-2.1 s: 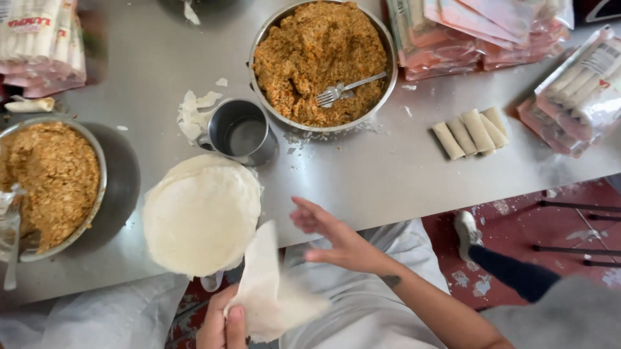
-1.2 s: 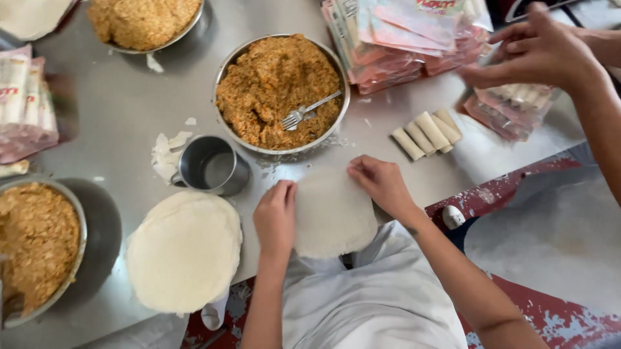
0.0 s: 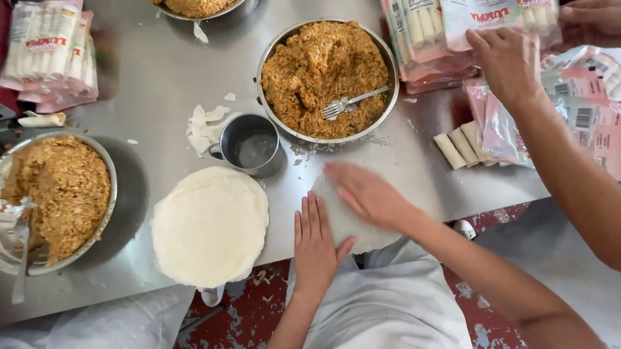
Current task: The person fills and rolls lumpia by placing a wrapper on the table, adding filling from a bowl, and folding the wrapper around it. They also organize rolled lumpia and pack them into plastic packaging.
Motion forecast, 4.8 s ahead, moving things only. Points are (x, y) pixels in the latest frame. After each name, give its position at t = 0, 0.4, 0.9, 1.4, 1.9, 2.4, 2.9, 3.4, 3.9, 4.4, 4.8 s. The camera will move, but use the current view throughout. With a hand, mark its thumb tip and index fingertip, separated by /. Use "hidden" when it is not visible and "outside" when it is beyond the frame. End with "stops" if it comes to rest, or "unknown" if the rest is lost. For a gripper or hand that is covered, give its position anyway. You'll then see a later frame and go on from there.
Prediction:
lumpia wrapper, rolled into a lumpia: (351, 213) (351, 213) (351, 213) (351, 213) (351, 213) (351, 213) (351, 213) (351, 213) (357, 207) (358, 201) (353, 199)
metal fork: (350, 102) (350, 102) (350, 102) (336, 117) (352, 116) (384, 154) (385, 218) (371, 199) (380, 140) (363, 101) (363, 101)
portion of orange filling: hidden hidden hidden hidden (337, 122) (360, 155) (356, 226) (357, 224) (357, 224) hidden hidden
left hand: (357, 233)/(320, 197) (360, 237)/(320, 198) (349, 204)/(337, 184) (355, 195)/(339, 169) (357, 195)/(333, 171) (340, 223)/(331, 199) (336, 248)/(335, 216) (338, 246)/(334, 212) (331, 235)/(329, 232) (361, 228)/(357, 205) (330, 211)/(335, 206)
right hand: (335, 192)/(321, 169) (345, 196)/(324, 173) (352, 131)/(347, 129) (350, 116)/(347, 119) (361, 123)/(352, 119) (390, 163)/(382, 156) (393, 217)/(390, 215) (383, 205)/(381, 207) (396, 155)/(392, 145) (367, 221)/(354, 191) (379, 201)/(369, 197)

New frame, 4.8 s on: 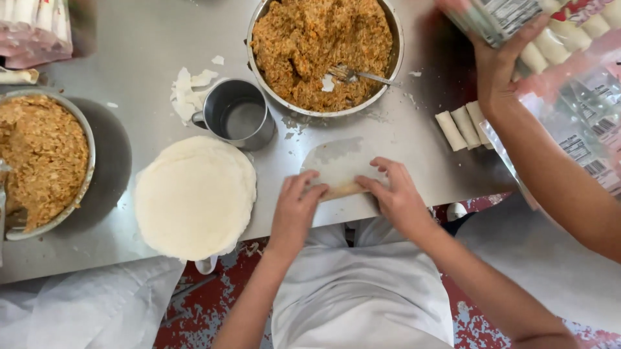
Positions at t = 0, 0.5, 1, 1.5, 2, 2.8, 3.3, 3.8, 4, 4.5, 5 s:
stack of empty pink lumpia bags: (572, 141) (572, 141) (573, 115) (583, 113) (582, 79) outside (485, 20) stops
left hand: (319, 192)/(325, 188) (324, 193)/(324, 178) (313, 207)/(287, 191) (316, 209)/(293, 188) (303, 212)/(283, 194) (297, 218)/(282, 202) (316, 194)/(316, 186) (324, 194)/(328, 185) (324, 193)/(320, 181) (335, 200)/(329, 191) (341, 201)/(336, 182)
right hand: (371, 185)/(361, 180) (360, 183)/(359, 183) (477, 175)/(546, 132) (525, 166)/(551, 121) (583, 104)/(571, 100) (608, 65)/(606, 29) (404, 133)/(402, 133) (362, 178)/(363, 181) (358, 177)/(361, 182) (359, 189)/(373, 178) (343, 200)/(343, 181)

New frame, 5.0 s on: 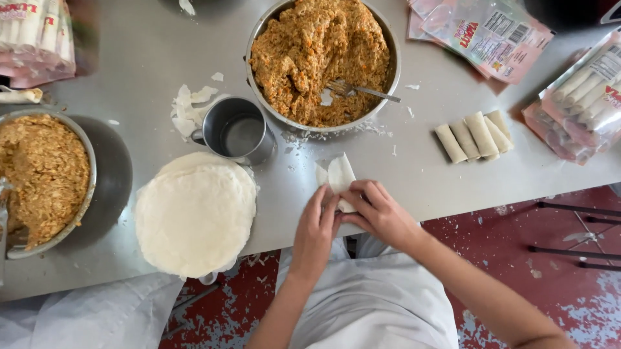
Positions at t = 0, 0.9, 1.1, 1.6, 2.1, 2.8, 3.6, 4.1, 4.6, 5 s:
lumpia wrapper, rolled into a lumpia: (340, 186) (335, 172) (332, 172) (334, 177) (341, 186) (343, 182) (469, 148) (458, 135) stops
lumpia wrapper, rolled into a lumpia: hidden hidden hidden hidden hidden hidden (195, 212) (190, 219) (344, 206) (337, 195)
left hand: (340, 213)/(336, 194) (326, 172)/(328, 163) (327, 182)/(326, 168) (334, 183)/(330, 170) (329, 189)/(331, 173) (336, 193)/(333, 170) (268, 214)/(250, 190) (239, 221)/(240, 216) (313, 189)/(314, 185) (342, 191)/(331, 165)
right hand: (342, 213)/(343, 194) (340, 165)/(335, 156) (340, 177)/(333, 164) (341, 178)/(335, 168) (362, 203)/(340, 188) (379, 162)/(367, 129) (451, 147)/(473, 125) (333, 217)/(333, 187) (367, 185)/(368, 186) (360, 182)/(354, 161)

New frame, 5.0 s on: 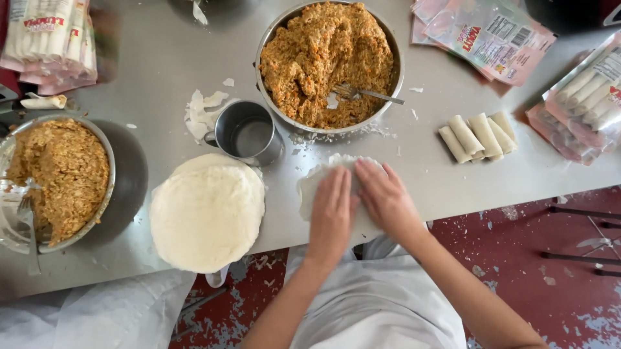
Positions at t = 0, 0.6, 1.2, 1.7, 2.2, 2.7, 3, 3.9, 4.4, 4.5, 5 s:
metal fork: (368, 93) (368, 93) (368, 93) (368, 93) (374, 62) (369, 136) (376, 212) (374, 204) (368, 82) stops
portion of orange filling: hidden hidden hidden hidden hidden (347, 136) (348, 213) (352, 216) (347, 200) hidden hidden
left hand: (349, 191)/(339, 167) (376, 228)/(360, 195) (357, 232)/(317, 196) (357, 230)/(310, 195) (362, 201)/(334, 168) (356, 224)/(334, 186) (342, 243)/(330, 205) (333, 239)/(327, 205) (336, 190)/(328, 172) (351, 206)/(337, 183) (336, 224)/(338, 208)
right hand: (368, 183)/(361, 162) (220, 162)/(249, 159) (343, 192)/(322, 169) (326, 197)/(309, 174) (385, 72)/(379, 74) (382, 144)/(381, 142) (395, 217)/(392, 215) (385, 206)/(382, 206) (369, 142)/(358, 113) (360, 186)/(347, 161) (375, 213)/(362, 204)

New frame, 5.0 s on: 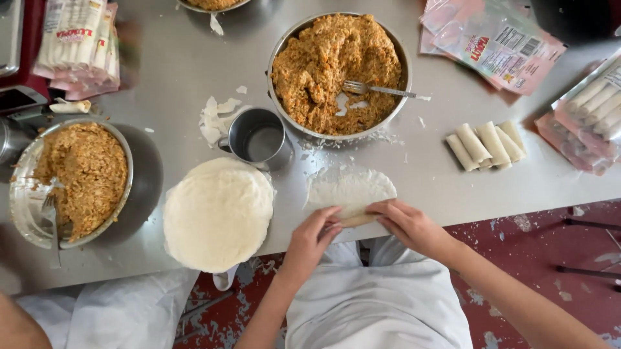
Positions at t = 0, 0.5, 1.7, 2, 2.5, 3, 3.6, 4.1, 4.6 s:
lumpia wrapper, rolled into a lumpia: (351, 204) (351, 195) (348, 189) (347, 191) (347, 186) (345, 180) (359, 212) (365, 225) (453, 163)
left hand: (341, 225)/(344, 209) (336, 205)/(336, 196) (360, 216)/(349, 195) (351, 216)/(347, 197) (346, 200)/(346, 190) (339, 187)/(338, 173) (352, 217)/(355, 205) (354, 225)/(354, 215) (364, 200)/(367, 194)
right hand: (381, 216)/(367, 206) (367, 197)/(368, 198) (363, 208)/(356, 203) (357, 210)/(355, 198) (353, 199)/(353, 189) (353, 179)/(347, 173) (364, 213)/(357, 202) (369, 237)/(358, 212) (453, 182)/(463, 157)

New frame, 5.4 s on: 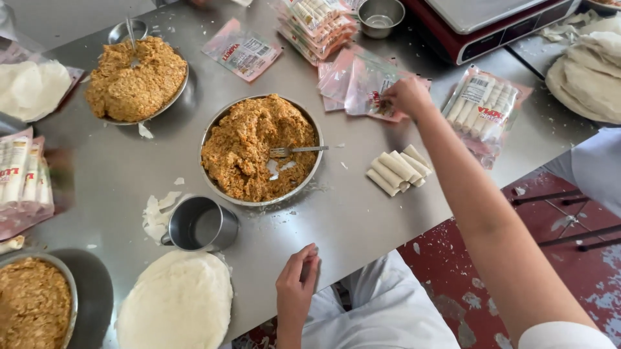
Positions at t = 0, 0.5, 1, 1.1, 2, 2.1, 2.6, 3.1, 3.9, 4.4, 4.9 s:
lumpia wrapper, rolled into a lumpia: (386, 174) (386, 174) (379, 184) (378, 186) (358, 219) stops
lumpia wrapper, rolled into a lumpia: (396, 167) (396, 167) (400, 163) (400, 167) (347, 237) (343, 243) (317, 255) (321, 258) (313, 259) stops
single empty pink lumpia bag: (380, 89) (325, 255) (316, 251) stops
rolled lumpia: (381, 182) (381, 182) (381, 182) (381, 182) (381, 182) (378, 182) (344, 247) (331, 251) (323, 252) stops
rolled lumpia: (407, 166) (407, 166) (407, 166) (407, 166) (407, 166) (407, 166) (407, 166) (404, 161) (333, 245) stops
rolled lumpia: hidden hidden hidden hidden (391, 178) (391, 178) (391, 178) (391, 178) (389, 174) (363, 220) (344, 241)
left hand: (317, 262)/(316, 249) (316, 258)/(298, 230) (322, 262)/(295, 243) (339, 261)/(323, 239) (348, 231)/(346, 220) (341, 234)/(346, 224) (313, 244)/(324, 228) (326, 242)/(324, 229) (326, 243)/(325, 237) (332, 244)/(324, 238) (336, 245)/(324, 230)
right hand: (393, 98)/(387, 98) (334, 263)/(328, 262) (385, 175)/(383, 159) (387, 176)/(384, 157) (364, 213)/(361, 202) (370, 194)/(376, 181) (338, 245)/(336, 219) (400, 164)/(403, 163) (380, 179)/(390, 163) (360, 209)/(349, 220) (343, 243)/(328, 214)

